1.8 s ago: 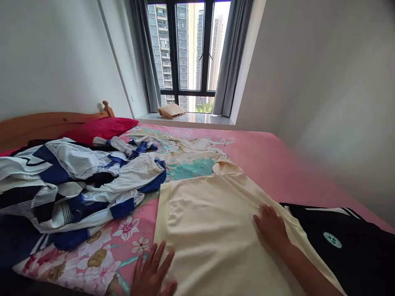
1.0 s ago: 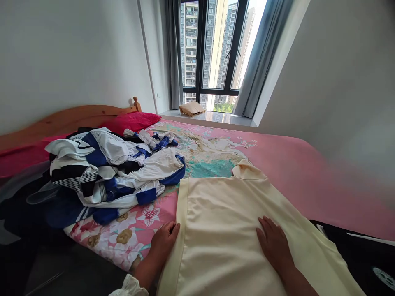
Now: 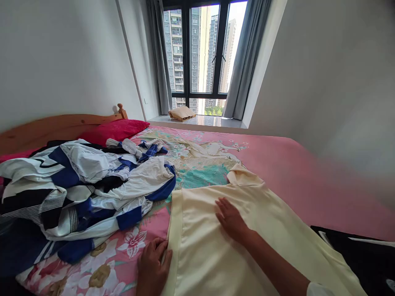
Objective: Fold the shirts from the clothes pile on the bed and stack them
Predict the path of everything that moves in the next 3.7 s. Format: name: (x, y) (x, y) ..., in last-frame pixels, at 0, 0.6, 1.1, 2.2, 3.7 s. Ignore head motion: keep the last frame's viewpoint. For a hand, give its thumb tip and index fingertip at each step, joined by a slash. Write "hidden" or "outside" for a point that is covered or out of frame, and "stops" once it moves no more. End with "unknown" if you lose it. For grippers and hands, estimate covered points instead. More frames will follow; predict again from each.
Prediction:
cream long-sleeved shirt: (241, 243) (233, 230) (238, 227) (253, 272) (289, 221)
stack of folded black and white clothes: (367, 263) (367, 263) (367, 263) (367, 263) outside
left hand: (170, 249)/(170, 242) (169, 256)/(165, 237) (170, 261)/(167, 239) (161, 278)/(164, 260) outside/(344, 277)
right hand: (221, 214)/(218, 203) (179, 195)/(179, 192) (194, 176)/(195, 173) outside outside

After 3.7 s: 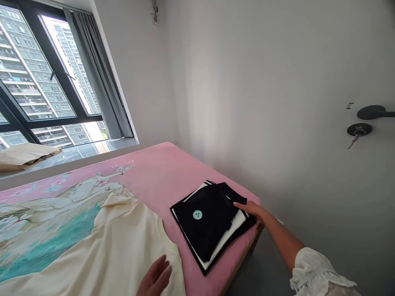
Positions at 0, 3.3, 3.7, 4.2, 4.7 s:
cream long-sleeved shirt: (108, 259) outside outside outside outside
stack of folded black and white clothes: (211, 220) (126, 228) stops
right hand: (234, 204)/(238, 206) (171, 258)/(179, 259) (181, 255)/(189, 247) (166, 277)/(169, 264) (124, 226)/(129, 219)

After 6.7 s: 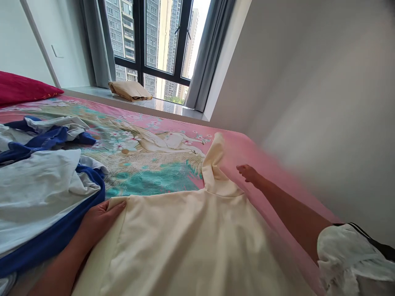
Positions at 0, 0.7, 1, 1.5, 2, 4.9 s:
cream long-sleeved shirt: (197, 255) (189, 272) (190, 286) (187, 290) outside (253, 248)
left hand: (127, 202)/(124, 205) (124, 200)/(116, 209) (126, 196)/(118, 199) (127, 193)/(117, 197) outside (270, 203)/(266, 205)
right hand: (237, 166)/(238, 169) (236, 186)/(238, 191) (241, 191)/(244, 195) (239, 190)/(242, 193) outside/(216, 269) unknown

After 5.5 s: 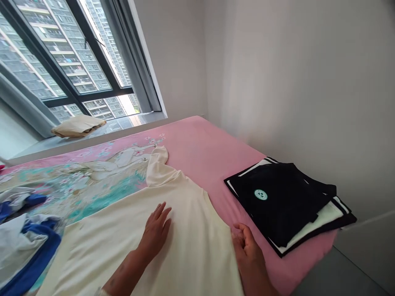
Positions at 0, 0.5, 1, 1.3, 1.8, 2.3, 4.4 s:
cream long-sleeved shirt: (157, 247) (143, 264) (139, 265) (140, 260) (142, 265) (138, 265) (133, 291)
left hand: (168, 218)/(170, 208) (94, 286)/(93, 267) (80, 272)/(86, 259) (90, 247)/(87, 236) (74, 256)/(67, 250) (50, 274)/(53, 285) outside
right hand: (231, 233)/(230, 227) (197, 223)/(199, 208) (177, 218)/(178, 206) (166, 210)/(167, 198) (171, 202)/(174, 190) (172, 202)/(174, 191) outside

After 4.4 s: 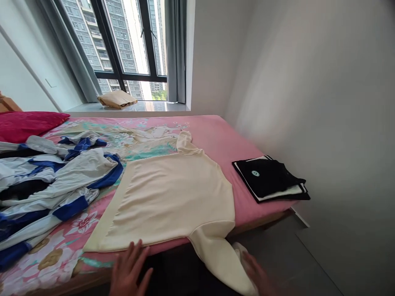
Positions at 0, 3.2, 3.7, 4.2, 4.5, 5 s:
cream long-sleeved shirt: (173, 196) (172, 181) (170, 182) (174, 183) (172, 185) (172, 185)
left hand: (149, 269)/(151, 247) (115, 201)/(111, 208) unknown
right hand: (247, 265)/(241, 253) (225, 193)/(227, 196) (224, 195)/(225, 197) (223, 199)/(227, 203) stops

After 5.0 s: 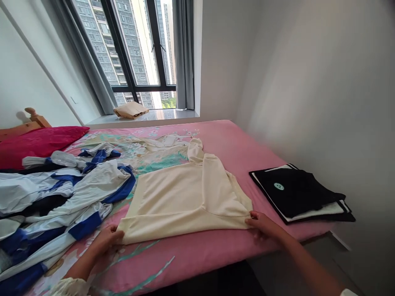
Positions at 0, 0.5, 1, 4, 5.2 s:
cream long-sleeved shirt: (185, 200) (189, 196) (188, 195) (198, 187) (198, 192)
left hand: (127, 230)/(123, 231) (147, 220)/(147, 209) (162, 216)/(166, 206) unknown
right hand: (244, 220)/(246, 219) (251, 220)/(248, 217) (250, 215)/(250, 217) (259, 224)/(250, 209) (249, 207)/(248, 207)

